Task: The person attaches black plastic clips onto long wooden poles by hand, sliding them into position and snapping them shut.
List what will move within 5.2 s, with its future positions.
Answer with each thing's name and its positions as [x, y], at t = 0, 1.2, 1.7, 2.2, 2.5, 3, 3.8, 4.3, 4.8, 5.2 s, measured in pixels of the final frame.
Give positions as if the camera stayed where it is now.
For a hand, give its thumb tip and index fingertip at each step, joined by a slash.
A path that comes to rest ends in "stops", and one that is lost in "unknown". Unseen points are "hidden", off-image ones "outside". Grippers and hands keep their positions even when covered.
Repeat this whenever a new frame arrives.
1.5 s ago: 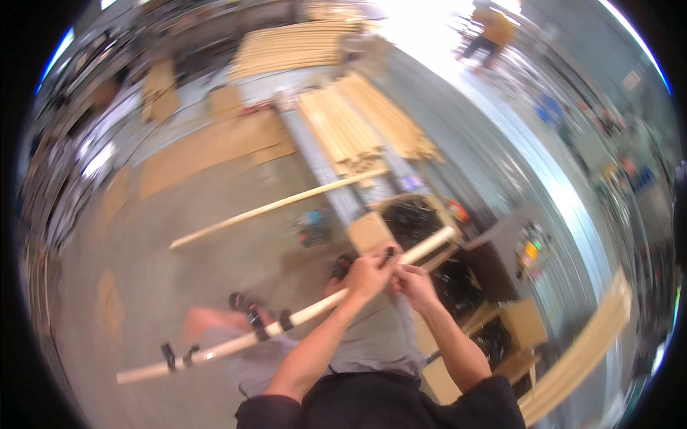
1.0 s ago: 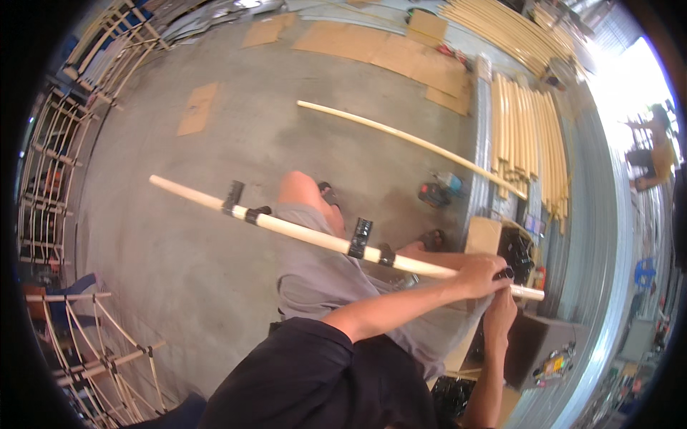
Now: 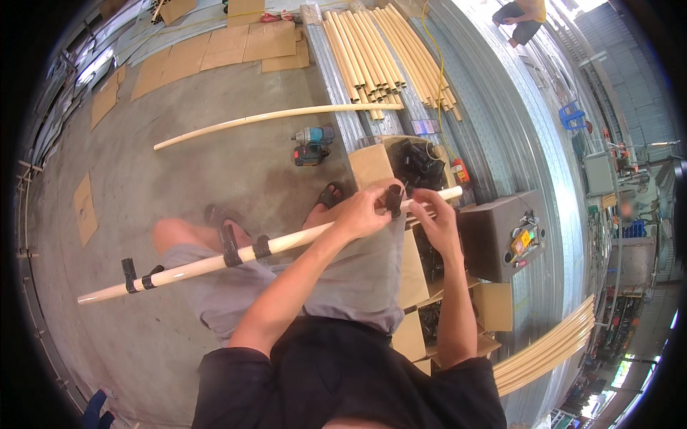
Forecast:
long light wooden pole: [277, 245] [278, 243] [267, 240] [306, 209] [298, 220] [284, 268] [271, 264] [274, 263] [280, 262] [280, 262]
black plastic clip: [394, 199] [394, 195] [385, 197] [376, 197] [373, 206] [404, 232] [380, 231] [384, 231] [383, 224] [383, 224]
black plastic clip: hidden hidden hidden hidden hidden hidden [433, 266] [420, 244] [406, 256] [396, 261]
left hand: [393, 210]/[390, 200] [374, 225]/[346, 219] [362, 223]/[339, 228] [358, 216]/[339, 231] [355, 228]/[341, 241] [382, 256]/[360, 269] [361, 253]/[345, 255] [378, 235]/[381, 220] [390, 271]/[395, 252] [379, 274]/[384, 252]
right hand: [411, 204]/[414, 195] [395, 189]/[395, 191] [430, 192]/[425, 185] [434, 322]/[434, 322] [441, 335]/[444, 337] [446, 325]/[454, 325] [437, 272]/[432, 262] [425, 254]/[416, 237] [403, 272]/[404, 253] [391, 274]/[400, 251]

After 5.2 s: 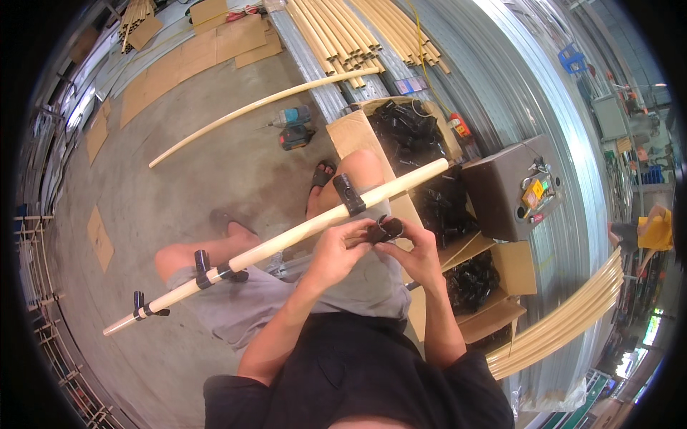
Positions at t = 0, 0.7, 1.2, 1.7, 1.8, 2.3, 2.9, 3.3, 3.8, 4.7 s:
black plastic clip: [384, 230] [375, 232] [375, 229] [381, 226] [383, 222] [396, 210] [419, 195] [419, 196] [424, 207] [422, 218]
left hand: [368, 246]/[372, 222] [352, 232]/[362, 210] [351, 223]/[359, 204] [359, 219]/[364, 204] [363, 217]/[367, 203] [373, 202]/[375, 191] [400, 195]/[403, 188] [404, 198]/[406, 200] [414, 200]/[404, 199] [412, 213]/[416, 204]
right hand: [380, 245]/[386, 218] [369, 242]/[378, 218] [369, 237]/[380, 212] [370, 233]/[384, 212] [373, 230]/[387, 209] [393, 218]/[405, 201] [425, 193]/[431, 184] [427, 193]/[434, 183] [441, 204]/[430, 202] [437, 217]/[418, 217]

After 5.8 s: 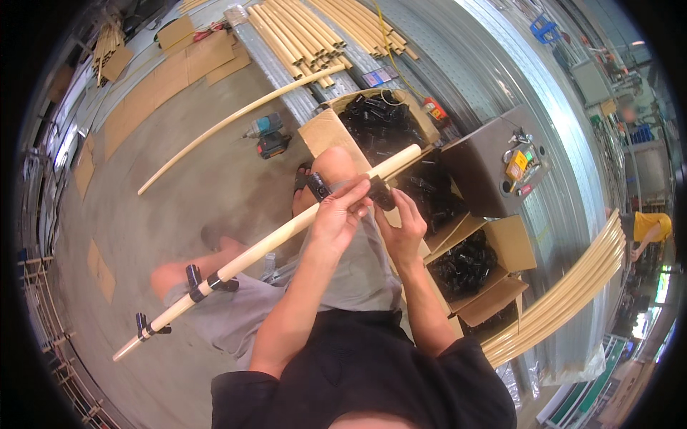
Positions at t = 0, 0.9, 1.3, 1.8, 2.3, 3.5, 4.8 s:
black plastic clip: [319, 188] [319, 188] [319, 188] [319, 188] [319, 188] [315, 196] [337, 187]
black plastic clip: [380, 193] [393, 191] [396, 185] [405, 187] [416, 179] [423, 160] [430, 158]
left hand: [361, 186]/[364, 176] [380, 181]/[380, 173] [380, 174]/[382, 167] [388, 172]/[390, 167] [401, 161]/[403, 159] [403, 169]/[404, 145] [345, 127]/[320, 77]
right hand: [378, 207]/[394, 189] [385, 202]/[403, 189] [391, 197]/[405, 184] [400, 196]/[415, 184] [410, 186]/[423, 175] [421, 175]/[426, 166] [426, 174]/[433, 167]

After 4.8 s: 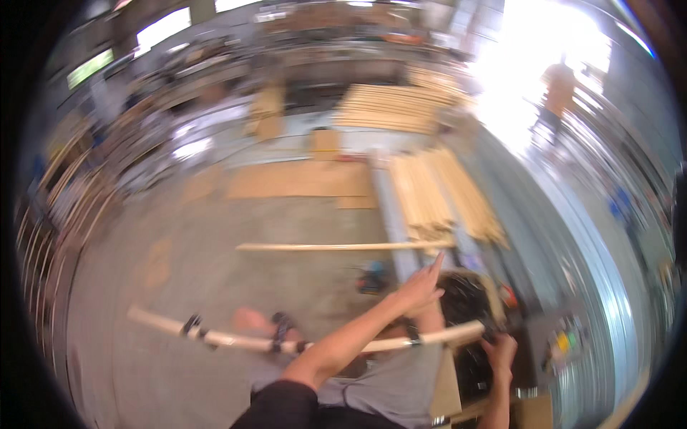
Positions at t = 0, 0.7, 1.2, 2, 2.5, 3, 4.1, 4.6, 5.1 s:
long light wooden pole: [318, 347] [330, 341] [325, 342] [322, 345] [323, 344] [326, 341] stops
black plastic clip: [412, 332] [420, 327] [395, 326] [401, 329] [401, 323] stops
black plastic clip: [489, 330] [493, 329] [478, 324] [478, 326] [485, 322] [482, 316] [486, 318] stops
left hand: [439, 290]/[435, 249] [137, 211]/[120, 198] [269, 250]/[266, 232] [395, 345]/[414, 327] [394, 341]/[416, 323] stops
right hand: [482, 343]/[490, 339] [484, 340]/[495, 335] [473, 336]/[481, 331] [479, 337]/[485, 335] [480, 337]/[489, 334] [476, 328]/[486, 321] [479, 329]/[489, 327] [482, 328]/[491, 326] [481, 326]/[490, 321]

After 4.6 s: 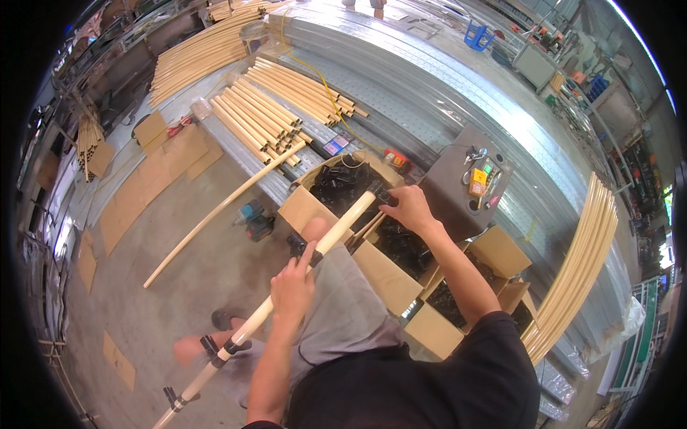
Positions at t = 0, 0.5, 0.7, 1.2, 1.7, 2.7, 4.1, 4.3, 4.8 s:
long light wooden pole: [255, 321] [258, 317] [256, 318] [262, 315] [264, 313] [269, 303] [269, 314] stops
black plastic clip: [382, 194] [381, 194] [379, 193] [380, 198] [382, 199] [381, 197] [392, 214] [391, 212] [383, 222]
left hand: [306, 273]/[312, 242] [306, 272]/[312, 242] [307, 271]/[313, 242] [310, 274]/[315, 247] [311, 275]/[319, 247] [311, 273]/[317, 244] [318, 278]/[328, 252] stops
right hand: [383, 209]/[392, 201] [381, 207]/[388, 197] [380, 208]/[388, 198] [377, 212]/[390, 205] [382, 214]/[395, 207] [384, 213]/[390, 207] [390, 229]/[400, 224] [391, 228]/[402, 222] [386, 234]/[396, 230]

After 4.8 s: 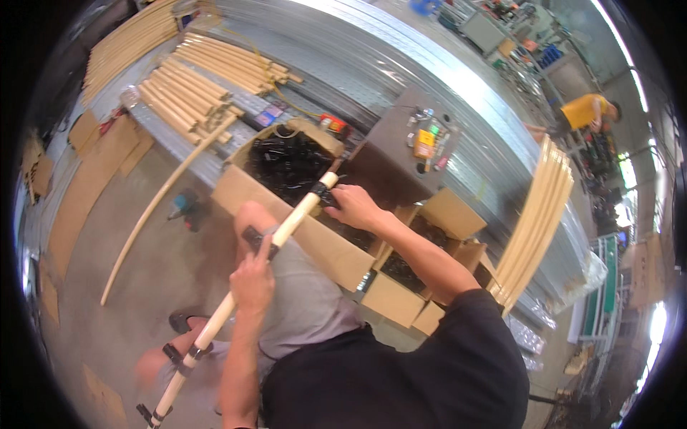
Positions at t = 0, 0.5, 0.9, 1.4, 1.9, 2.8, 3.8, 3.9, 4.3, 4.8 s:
long light wooden pole: [219, 319] [208, 329] [206, 329] [199, 326] [207, 316] [212, 294] [207, 329] [207, 328] [209, 324] [207, 333]
black plastic clip: [259, 241] [254, 239] [247, 235] [245, 250] [239, 250] [226, 257] [248, 255] [249, 255] [256, 254] [253, 250]
black plastic clip: [325, 195] [312, 201] [283, 224] [272, 232] [265, 227] [249, 234] [276, 234] [277, 235] [288, 236] [288, 234]
black plastic clip: hidden hidden hidden hidden hidden hidden hidden hidden [338, 249] [293, 258]
left hand: [264, 266]/[267, 236] [259, 265]/[261, 233] [258, 261]/[257, 228] [255, 265]/[249, 228] [243, 267]/[242, 226] [234, 272]/[228, 233] [259, 270]/[255, 231] [260, 270]/[256, 231] [265, 270]/[263, 231] [271, 268]/[267, 232]
right hand: [330, 208]/[340, 203] [317, 216]/[326, 210] [293, 239]/[302, 231] [278, 246]/[282, 233] [270, 243]/[273, 221] [401, 246]/[399, 246] [414, 255]/[412, 257] [410, 256]/[410, 258] [341, 269]/[348, 252] [305, 271]/[301, 254]

